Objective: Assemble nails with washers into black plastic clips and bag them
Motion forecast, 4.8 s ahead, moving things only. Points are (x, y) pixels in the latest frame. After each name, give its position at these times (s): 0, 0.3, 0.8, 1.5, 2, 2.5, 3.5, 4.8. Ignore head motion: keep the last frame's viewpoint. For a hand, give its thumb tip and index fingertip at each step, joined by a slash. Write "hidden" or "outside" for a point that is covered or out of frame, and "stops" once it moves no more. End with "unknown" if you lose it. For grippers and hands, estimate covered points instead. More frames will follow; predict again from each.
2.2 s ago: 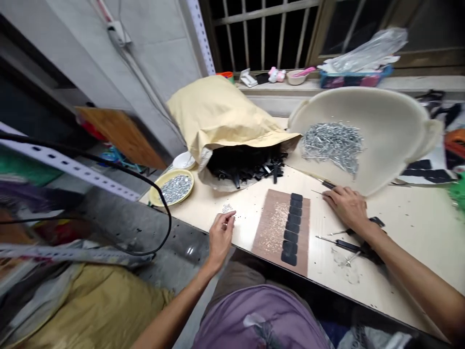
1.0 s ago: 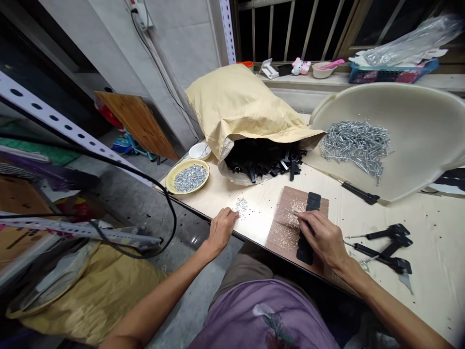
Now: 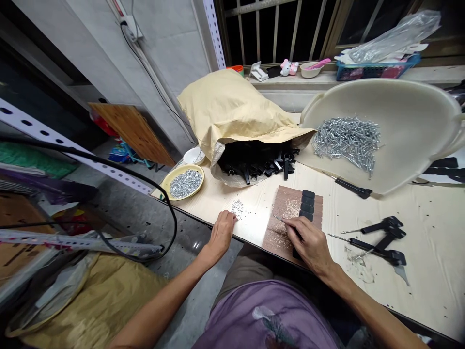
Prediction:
silver nail: (279, 219) (277, 220) (265, 217) (271, 209) (278, 212) (283, 212) (288, 216) (288, 218)
left hand: (235, 220)/(237, 221) (233, 221)/(236, 222) (240, 212)/(241, 214) (268, 207)/(268, 204) (275, 210)/(274, 208) (280, 210)/(279, 211) (288, 211)/(286, 218) (290, 215)/(282, 221)
right hand: (291, 229)/(283, 222) (289, 230)/(281, 223) (278, 228)/(269, 219) (281, 219)/(273, 211) (288, 219)/(283, 214) (291, 218)/(289, 217) (297, 219)/(295, 220) (295, 221)/(292, 220)

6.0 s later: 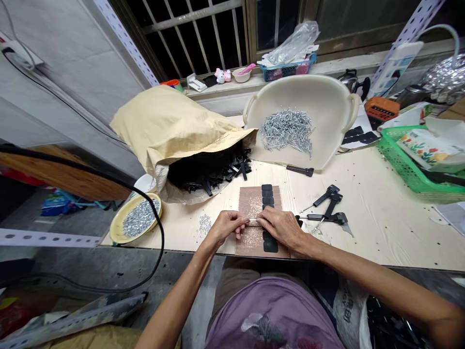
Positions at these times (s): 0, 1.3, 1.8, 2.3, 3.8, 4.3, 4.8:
silver nail: (252, 220) (267, 226) (268, 224) (269, 223) hidden hidden hidden
silver nail: hidden hidden hidden hidden hidden (269, 176) (243, 208)
left hand: (251, 217)/(247, 226) (248, 210)/(250, 204) (248, 210)/(250, 203) (248, 210)/(249, 203) (195, 235)/(199, 233) (211, 220)/(213, 219) (237, 210)/(238, 208)
right hand: (260, 219)/(261, 221) (275, 210)/(277, 213) (276, 196)/(278, 200) (281, 215)/(283, 218) (284, 171)/(286, 168) (274, 181)/(272, 179) (252, 209)/(248, 207)

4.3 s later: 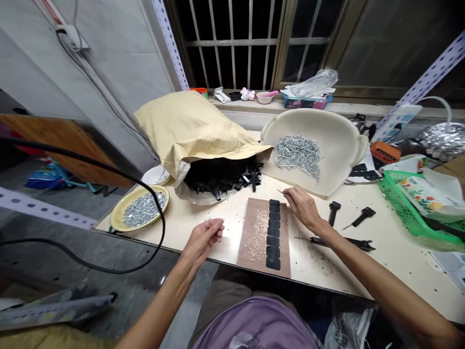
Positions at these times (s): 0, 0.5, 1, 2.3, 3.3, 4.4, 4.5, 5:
silver nail: (280, 192) (256, 217) (259, 221) (267, 227) hidden (277, 220) (276, 234) hidden
left hand: (222, 223)/(222, 223) (251, 218)/(251, 217) (256, 221)/(256, 218) (265, 224)/(264, 224) (261, 222)/(256, 210) (260, 221)/(256, 211) (260, 222)/(256, 211) (318, 241)/(317, 226)
right hand: (285, 197)/(282, 195) (265, 220)/(261, 217) (268, 223)/(267, 223) (274, 228)/(271, 230) (286, 215)/(284, 220) (283, 225)/(284, 229) (286, 230)/(287, 233) (361, 219)/(353, 219)

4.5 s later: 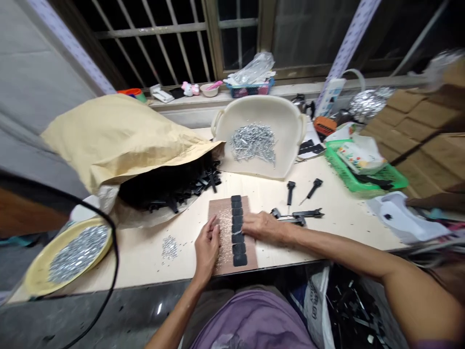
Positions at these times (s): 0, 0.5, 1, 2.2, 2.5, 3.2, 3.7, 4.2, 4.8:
black plastic clip: (314, 188) (315, 183) (292, 185) (345, 216) (430, 295) hidden hidden hidden hidden
black plastic clip: (290, 192) (290, 192) (290, 187) (341, 214) (425, 291) hidden hidden hidden hidden
black plastic clip: (287, 223) (287, 223) (290, 218) (354, 228) (434, 302) hidden hidden hidden hidden
black plastic clip: (307, 213) (307, 213) (307, 213) (341, 216) (418, 290) hidden hidden hidden hidden
bunch of black plastic clips: hidden hidden hidden hidden hidden hidden hidden (187, 187) (200, 174)
left hand: (219, 226)/(215, 216) (276, 227)/(274, 213) (280, 221)/(280, 221) (363, 240)/(364, 227) (388, 276)/(368, 240) (274, 248)/(276, 228) (203, 222)/(208, 214) (194, 188)/(197, 184) (201, 182)/(203, 168)
right hand: (246, 226)/(249, 228) (311, 194)/(306, 195) (293, 185)/(298, 186) (341, 216)/(342, 207) (419, 280)/(408, 277) (305, 216)/(301, 207) (208, 186)/(213, 189) (203, 192)/(204, 193) (216, 175)/(217, 176)

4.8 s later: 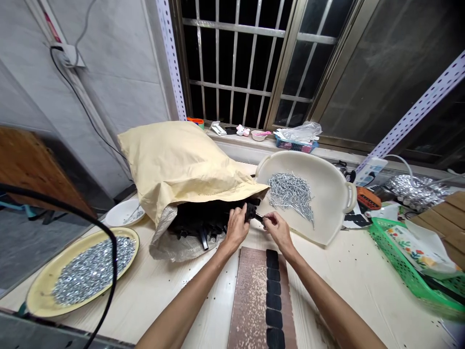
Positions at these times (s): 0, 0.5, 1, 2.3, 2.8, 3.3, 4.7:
bunch of black plastic clips: (246, 212) (237, 230) (233, 228) (249, 237) (249, 231) (259, 234) (264, 233)
left hand: (245, 222)/(250, 206) (251, 233)/(250, 232) (246, 231)/(244, 229) (255, 235)/(257, 233) (264, 239)/(261, 235) (275, 240)/(271, 240) (281, 244)/(275, 240)
right hand: (264, 219)/(262, 220) (257, 201)/(258, 200) (260, 222)/(259, 218) (265, 252)/(256, 239) (298, 211)/(297, 211) (299, 203)/(307, 199) (295, 223)/(285, 214)

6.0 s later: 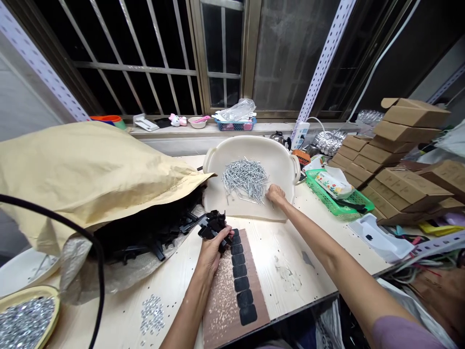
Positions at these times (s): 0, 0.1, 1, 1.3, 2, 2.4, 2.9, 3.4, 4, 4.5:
bunch of black plastic clips: (215, 227) (217, 226) (224, 231) (223, 231) (213, 231) (220, 228) (214, 230) (216, 230) (227, 234) (216, 245)
silver nail: hidden hidden hidden hidden (235, 190) (225, 208) (219, 211) hidden hidden hidden
left hand: (230, 228)/(229, 225) (233, 230)/(232, 226) (242, 234)/(243, 232) (238, 235)/(237, 232) (225, 240)/(221, 235) (231, 237)/(228, 229) (225, 238)/(222, 231) (226, 240)/(223, 234) (225, 240)/(227, 235) (211, 244)/(215, 237)
right hand: (266, 191)/(269, 189) (267, 189)/(268, 189) (257, 192)/(254, 193) (251, 201)/(248, 201) (239, 194)/(235, 179) (231, 199)/(231, 186) (246, 195)/(242, 193) (272, 194)/(273, 194) (226, 223)/(229, 222) (233, 188)/(236, 193)

